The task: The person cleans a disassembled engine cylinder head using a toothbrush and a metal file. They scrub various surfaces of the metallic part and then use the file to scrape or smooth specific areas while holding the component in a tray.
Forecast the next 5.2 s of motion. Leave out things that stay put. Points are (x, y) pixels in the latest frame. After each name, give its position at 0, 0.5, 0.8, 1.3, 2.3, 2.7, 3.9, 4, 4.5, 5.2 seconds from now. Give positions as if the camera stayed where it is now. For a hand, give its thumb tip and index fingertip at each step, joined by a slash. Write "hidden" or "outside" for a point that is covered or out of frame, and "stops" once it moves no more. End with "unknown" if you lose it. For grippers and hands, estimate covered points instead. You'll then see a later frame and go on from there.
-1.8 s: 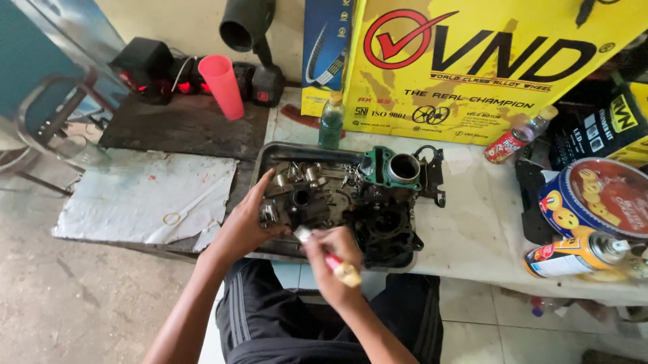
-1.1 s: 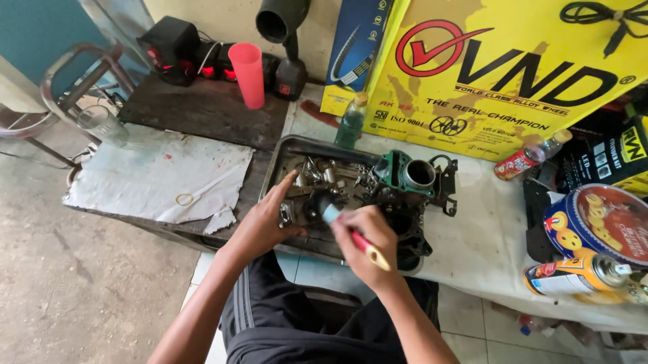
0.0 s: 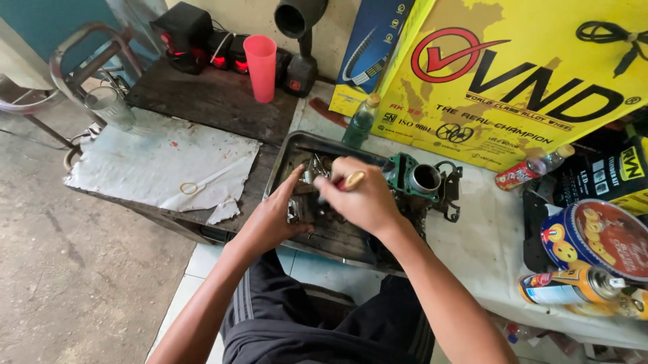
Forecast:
red-handled paintbrush: (341, 185) (341, 188) (372, 176) (363, 187) (359, 188) (359, 189) (360, 187) (360, 187) (361, 188) (362, 194)
metal engine cylinder head: (314, 201) (313, 200) (320, 200) (328, 195) (325, 201) stops
left hand: (311, 235)/(301, 166) (310, 231)/(300, 166) (306, 213)/(297, 162) (314, 199)/(296, 166) (315, 207)/(306, 161) (311, 209)/(316, 166) (281, 184)/(276, 162) (276, 185)/(271, 162) (274, 190)/(270, 163) (315, 232)/(297, 165)
right hand: (319, 184)/(335, 190) (316, 186)/(334, 193) (351, 165)/(364, 173) (345, 179)/(355, 181) (342, 178)/(351, 183) (341, 179)/(350, 184) (341, 177)/(351, 182) (342, 176)/(351, 182) (342, 178)/(351, 183) (335, 185)/(341, 192)

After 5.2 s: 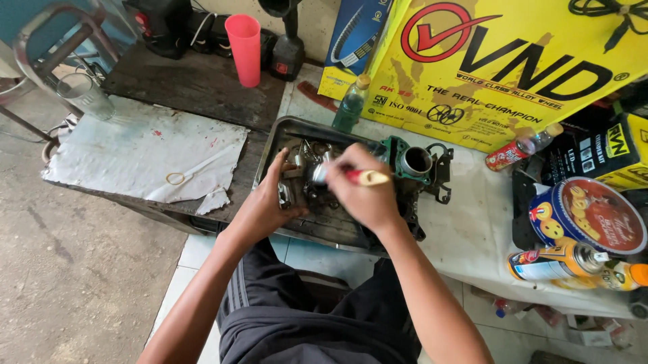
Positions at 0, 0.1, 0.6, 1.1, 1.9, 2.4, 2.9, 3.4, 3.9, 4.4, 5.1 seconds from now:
red-handled paintbrush: (352, 176) (352, 174) (340, 171) (314, 190) (308, 163) (329, 153) (322, 164) (331, 143) (355, 244) (358, 233) (358, 233)
long dark wire brush: hidden hidden hidden hidden hidden hidden hidden outside outside outside (257, 356)
metal engine cylinder head: (309, 185) (308, 183) (303, 183) (298, 179) (295, 183) (304, 184) (288, 186) (297, 198) (308, 196) (317, 187) (319, 186)
left hand: (306, 216)/(284, 148) (306, 216)/(282, 149) (304, 218)/(285, 149) (300, 215)/(283, 148) (305, 213)/(285, 144) (304, 213)/(283, 145) (304, 215)/(279, 145) (301, 210)/(276, 143) (295, 211)/(288, 147) stops
right hand: (324, 168)/(331, 174) (329, 163)/(336, 167) (324, 156)/(330, 168) (298, 185)/(307, 191) (290, 179)/(304, 180) (309, 149)/(324, 157) (303, 156)/(317, 161) (315, 132)/(314, 147) (366, 224)/(367, 226) (320, 315)/(312, 312) (264, 331)/(259, 328)

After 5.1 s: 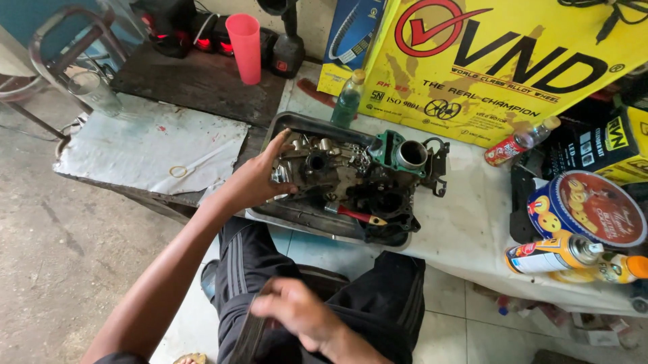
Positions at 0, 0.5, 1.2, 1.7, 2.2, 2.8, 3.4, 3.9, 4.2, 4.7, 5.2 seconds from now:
long dark wire brush: (250, 332) (332, 245) (337, 270) (306, 138) (310, 150) (317, 152) (309, 145) (307, 150) (318, 149) (339, 156) (337, 178)
metal engine cylinder head: (311, 167) (310, 167) (309, 167) (299, 167) (302, 160) (304, 166) (301, 165) (301, 169) (304, 171) (297, 167) (283, 167)
left hand: (291, 194)/(286, 129) (290, 192)/(284, 130) (294, 200)/(283, 130) (308, 192)/(280, 140) (310, 190)/(284, 145) (310, 194)/(285, 150) (311, 192)/(284, 151) (311, 193)/(286, 153) (316, 192)/(287, 154) (318, 196)/(299, 154) (310, 184)/(320, 173)
right hand: (257, 306)/(253, 304) (373, 201)/(370, 199) (338, 306)/(324, 291) (326, 175)/(319, 148) (316, 189)/(317, 172) (319, 190)/(323, 174) (314, 184)/(316, 154) (319, 187)/(315, 160) (324, 183)/(323, 154) (343, 193)/(347, 170) (330, 206)/(346, 188)

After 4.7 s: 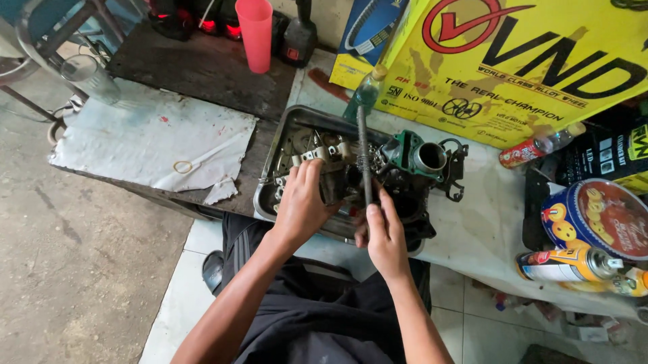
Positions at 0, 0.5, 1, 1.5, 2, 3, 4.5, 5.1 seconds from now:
long dark wire brush: (366, 165) (361, 186) (367, 190) (337, 165) (340, 180) (345, 162) (368, 173) (333, 158)
metal engine cylinder head: (319, 174) (305, 175) (313, 180) (292, 170) (293, 174) (297, 168) (293, 162) (289, 152)
left hand: (340, 204)/(323, 161) (333, 193)/(345, 182) (338, 204)/(348, 194) (321, 198)/(314, 178) (325, 199)/(318, 177) (329, 190)/(324, 172) (327, 191)/(307, 156) (316, 178)/(306, 139)
right hand: (371, 206)/(374, 179) (355, 217)/(369, 196) (360, 223)/(369, 209) (329, 208)/(345, 180) (331, 228)/(348, 202) (336, 197)/(350, 171) (359, 217)/(375, 197) (330, 196)/(341, 176)

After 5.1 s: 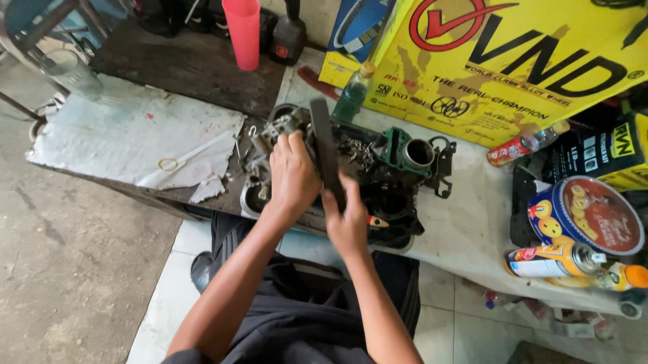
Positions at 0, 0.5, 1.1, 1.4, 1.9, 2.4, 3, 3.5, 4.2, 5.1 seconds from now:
long dark wire brush: (327, 153) (332, 140) (346, 162) (339, 165) (339, 144) (338, 136) (340, 130) (343, 165) (368, 186) (359, 175)
metal engine cylinder head: (283, 147) (289, 141) (298, 154) (294, 147) (298, 149) (298, 146) (299, 149) (298, 146) (290, 147) (293, 150)
left hand: (311, 173)/(300, 134) (313, 175)/(299, 125) (327, 182)/(313, 132) (318, 178)/(302, 125) (323, 177)/(308, 127) (320, 172)/(308, 124) (325, 176)/(312, 126) (317, 172)/(309, 122) (313, 171)/(296, 123) (316, 182)/(302, 131)
right hand: (324, 190)/(335, 170) (326, 180)/(338, 160) (339, 200)/(353, 177) (335, 202)/(345, 182) (334, 180)/(346, 161) (341, 167)/(347, 150) (342, 163)/(349, 146) (342, 200)/(349, 184) (350, 223)/(367, 208) (357, 207)/(364, 186)

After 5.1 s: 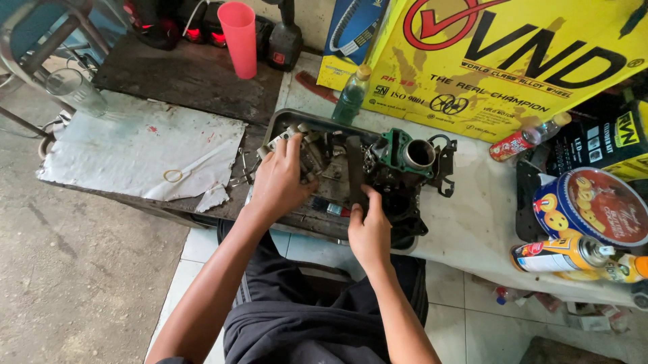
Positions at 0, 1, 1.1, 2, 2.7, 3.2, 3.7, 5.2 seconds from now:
long dark wire brush: (356, 177) (338, 184) (337, 181) (342, 199) stops
left hand: (314, 186)/(299, 137) (315, 188)/(305, 139) (319, 183)/(306, 138) (320, 192)/(314, 142) (319, 189)/(308, 138) (318, 187)/(308, 137) (320, 187)/(310, 139) (322, 188)/(314, 140)
right hand: (355, 209)/(361, 188) (339, 209)/(346, 194) (343, 200)/(349, 193) (335, 169)/(340, 154) (332, 165)/(335, 152) (333, 161)/(333, 148) (338, 159)/(340, 154) (338, 165)/(341, 156)

